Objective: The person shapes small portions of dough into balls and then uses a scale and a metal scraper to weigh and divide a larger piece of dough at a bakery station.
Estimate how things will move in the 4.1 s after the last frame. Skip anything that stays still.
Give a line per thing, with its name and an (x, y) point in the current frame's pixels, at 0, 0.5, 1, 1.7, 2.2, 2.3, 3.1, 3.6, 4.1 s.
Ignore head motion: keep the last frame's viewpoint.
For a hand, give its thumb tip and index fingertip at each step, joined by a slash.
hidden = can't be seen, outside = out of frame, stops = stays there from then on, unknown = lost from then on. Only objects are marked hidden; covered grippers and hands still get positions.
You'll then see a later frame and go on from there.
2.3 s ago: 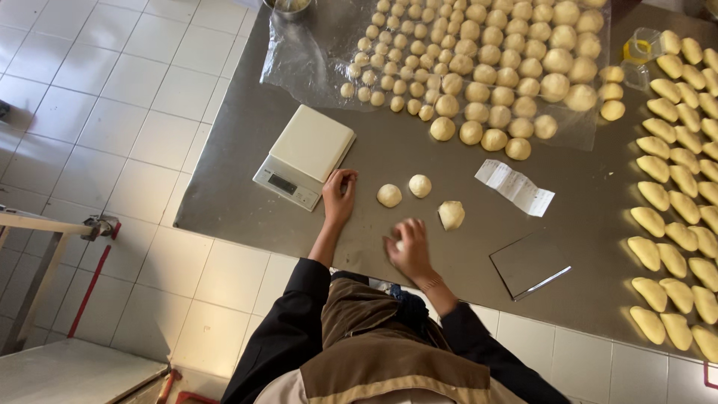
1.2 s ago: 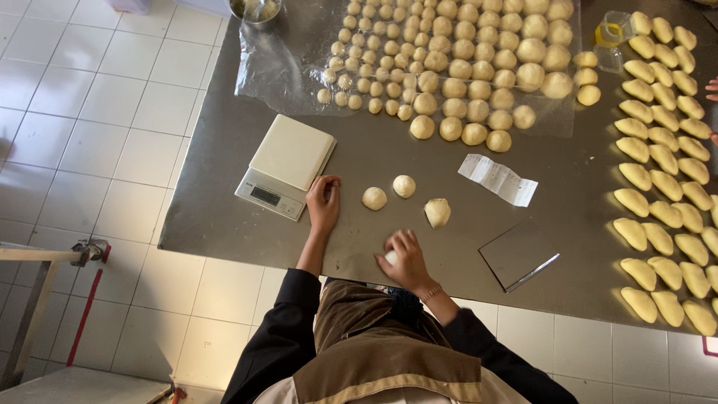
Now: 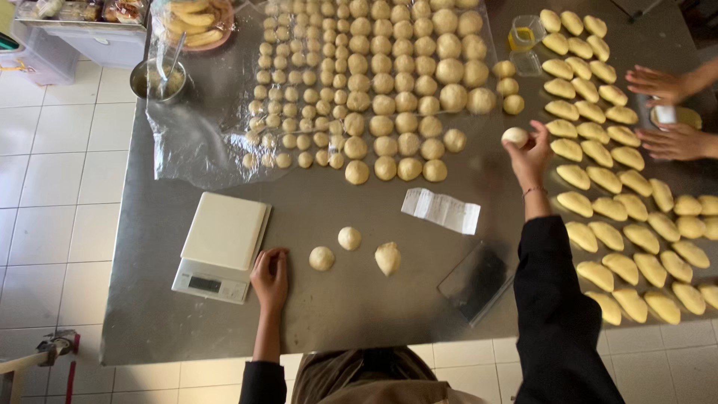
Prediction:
pale round dough ball: (515, 138) (517, 120) stops
pale round dough ball: (322, 258) (322, 258) (409, 220) (517, 173) (513, 173) (511, 175) (502, 185) (503, 174) (526, 144)
pale round dough ball: (349, 238) (349, 238) (349, 238) (359, 231) stops
left hand: (280, 253)/(281, 251) (286, 248)/(287, 245) (294, 243)/(294, 242) (366, 226)/(361, 212) (367, 217)/(363, 217) stops
right hand: (505, 138)/(530, 121) (421, 174)/(431, 158) (324, 268)/(314, 248) (506, 177)/(528, 160) (509, 156)/(524, 153) (490, 162)/(501, 163) (488, 174)/(497, 175) (490, 178)/(511, 162) (511, 147)/(542, 130)

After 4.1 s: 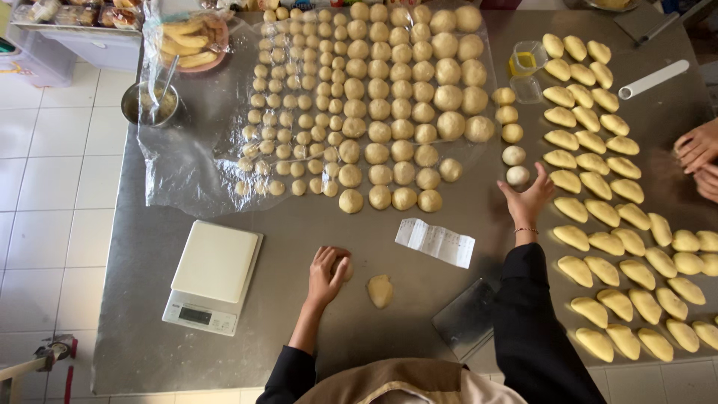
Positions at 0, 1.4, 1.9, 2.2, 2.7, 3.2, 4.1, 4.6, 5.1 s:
pale round dough ball: (517, 176) (500, 183) stops
pale round dough ball: (341, 269) (270, 326) (274, 317) (277, 312) (451, 229) (510, 204) stops
larger pale dough piece: (380, 291) (380, 291) (380, 291) (380, 291) (380, 291) (380, 291) (352, 284) (331, 272) (343, 301)
left hand: (346, 255)/(345, 254) (234, 302)/(231, 293) (245, 295)/(241, 286) (259, 294)/(257, 284) (280, 281)/(277, 272) (300, 275)/(298, 264) (237, 326)/(233, 312) (237, 329)/(233, 316) (249, 328)/(247, 315)
right hand: (502, 179)/(534, 164) (269, 306)/(275, 298) (284, 276)/(291, 271) (274, 307)/(280, 296) (445, 233)/(455, 219) (442, 232)/(462, 212) (340, 265)/(353, 259) (314, 261)/(327, 262) (326, 287)/(335, 288)

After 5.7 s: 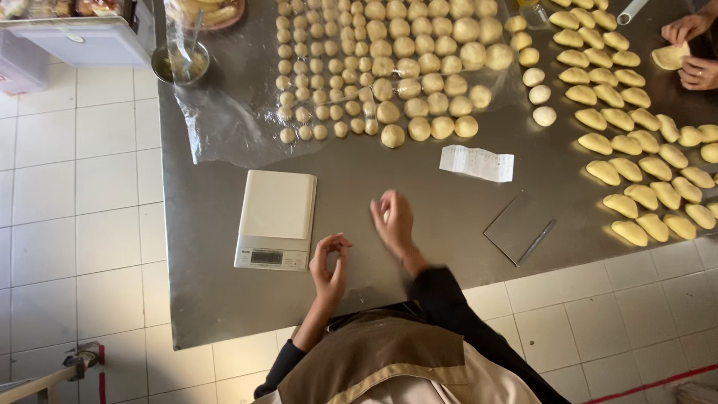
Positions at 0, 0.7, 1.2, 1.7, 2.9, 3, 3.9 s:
larger pale dough piece: (388, 215) (389, 227) (408, 234) (551, 142) (562, 155) stops
white digital kitchen scale: (276, 219) (276, 219) (276, 219) (276, 219) (292, 213) (291, 216) (454, 228)
metal dough scraper: (519, 228) (519, 228) (519, 228) (519, 228) (519, 228) (519, 228) (480, 222)
left hand: (343, 249)/(341, 236) (364, 243)/(363, 230) (378, 228)/(377, 216) (388, 222)/(387, 210) (259, 208)/(251, 215) (266, 207)/(255, 217) (431, 212)/(421, 230)
right hand: (373, 204)/(381, 204) (379, 217)/(380, 217) (405, 247)/(408, 229) (537, 150)/(565, 138) (358, 228)/(361, 204) (411, 211)/(429, 187) (470, 232)/(483, 224)

